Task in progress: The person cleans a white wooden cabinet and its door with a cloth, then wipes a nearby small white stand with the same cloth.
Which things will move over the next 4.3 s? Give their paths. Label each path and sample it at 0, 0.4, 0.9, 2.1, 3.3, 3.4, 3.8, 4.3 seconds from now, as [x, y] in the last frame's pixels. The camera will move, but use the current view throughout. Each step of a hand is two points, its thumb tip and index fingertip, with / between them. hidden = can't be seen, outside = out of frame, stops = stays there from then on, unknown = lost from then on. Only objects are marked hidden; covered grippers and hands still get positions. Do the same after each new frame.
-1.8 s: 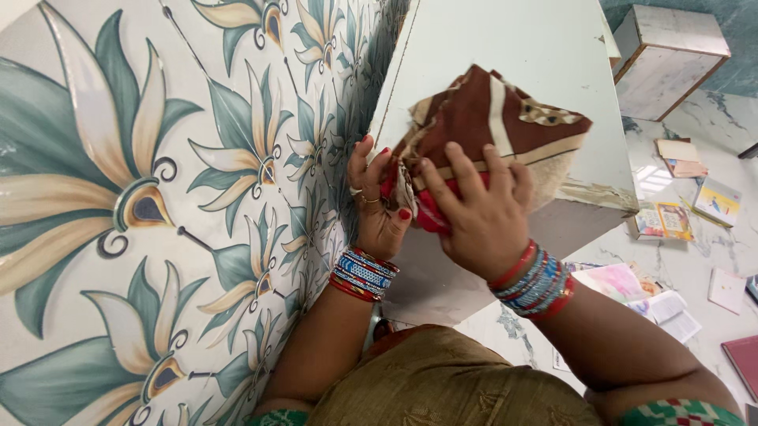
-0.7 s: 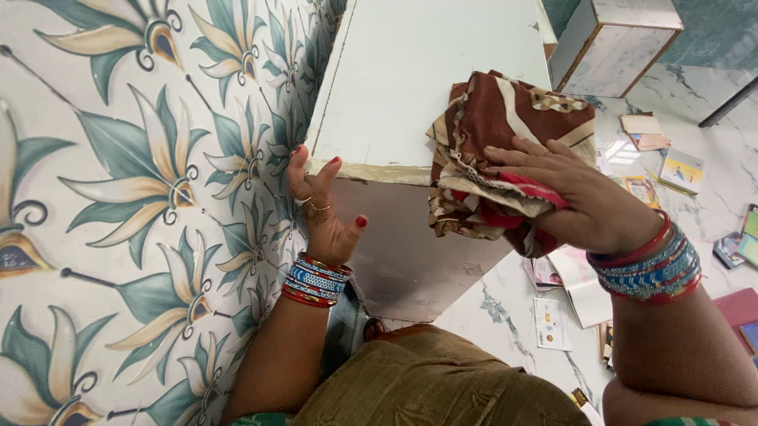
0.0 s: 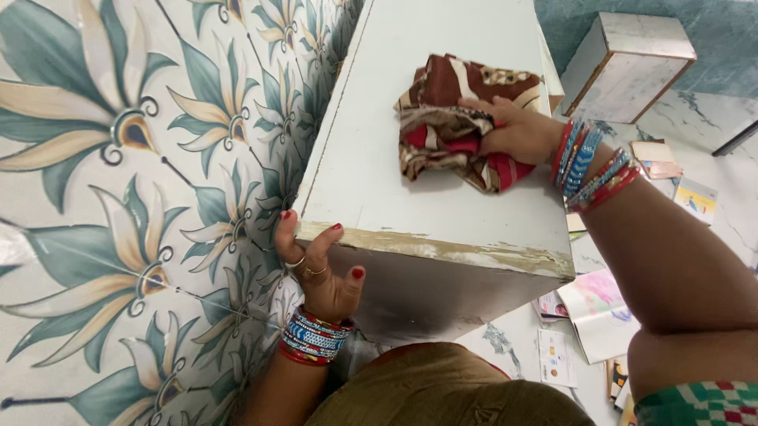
brown, cream and red patterned cloth: [468, 121] [474, 80] [475, 146] [426, 143] [479, 29] [480, 28] [485, 30] [473, 22]
left hand: [367, 269]/[343, 227] [350, 251]/[332, 229] [360, 241]/[343, 227] [422, 313]/[401, 311] [446, 316]/[408, 305] [481, 320]/[432, 312] [554, 200]/[516, 205] [518, 135]/[488, 117]
right hand: [482, 151]/[463, 106] [481, 104]/[479, 66] [504, 195]/[458, 168] [446, 182]/[408, 160] [480, 49]/[458, 24] [482, 44]/[461, 21] [485, 40]/[467, 12] [475, 39]/[455, 24]

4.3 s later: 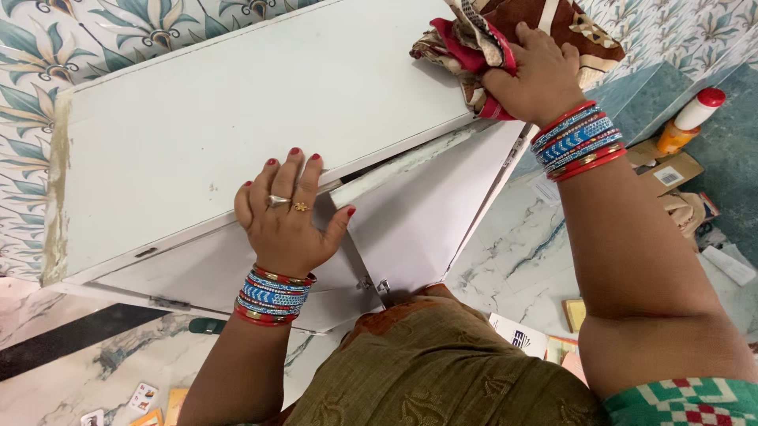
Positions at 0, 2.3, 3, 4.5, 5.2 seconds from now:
brown, cream and red patterned cloth: [515, 53] outside outside outside [724, 354]
right hand: [493, 76]/[497, 44] outside outside outside [667, 357]/[711, 341]

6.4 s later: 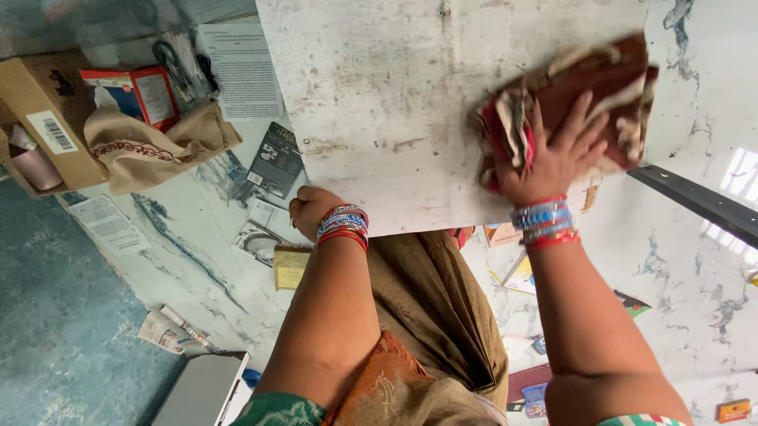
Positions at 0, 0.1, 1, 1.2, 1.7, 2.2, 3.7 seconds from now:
brown, cream and red patterned cloth: [566, 118] [559, 161] [411, 53] [357, 68] [431, 172] [411, 67] [466, 129]
left hand: [300, 196]/[314, 201] [296, 194]/[310, 200] [300, 206]/[312, 210] [295, 207]/[304, 213] [292, 206]/[302, 213] [277, 206]/[291, 210] [201, 208]/[213, 209]
right hand: [495, 148]/[530, 102] [496, 175]/[530, 141] [352, 102]/[369, 20] [323, 147]/[313, 73] [400, 238]/[385, 186] [373, 137]/[364, 75] [406, 183]/[426, 128]

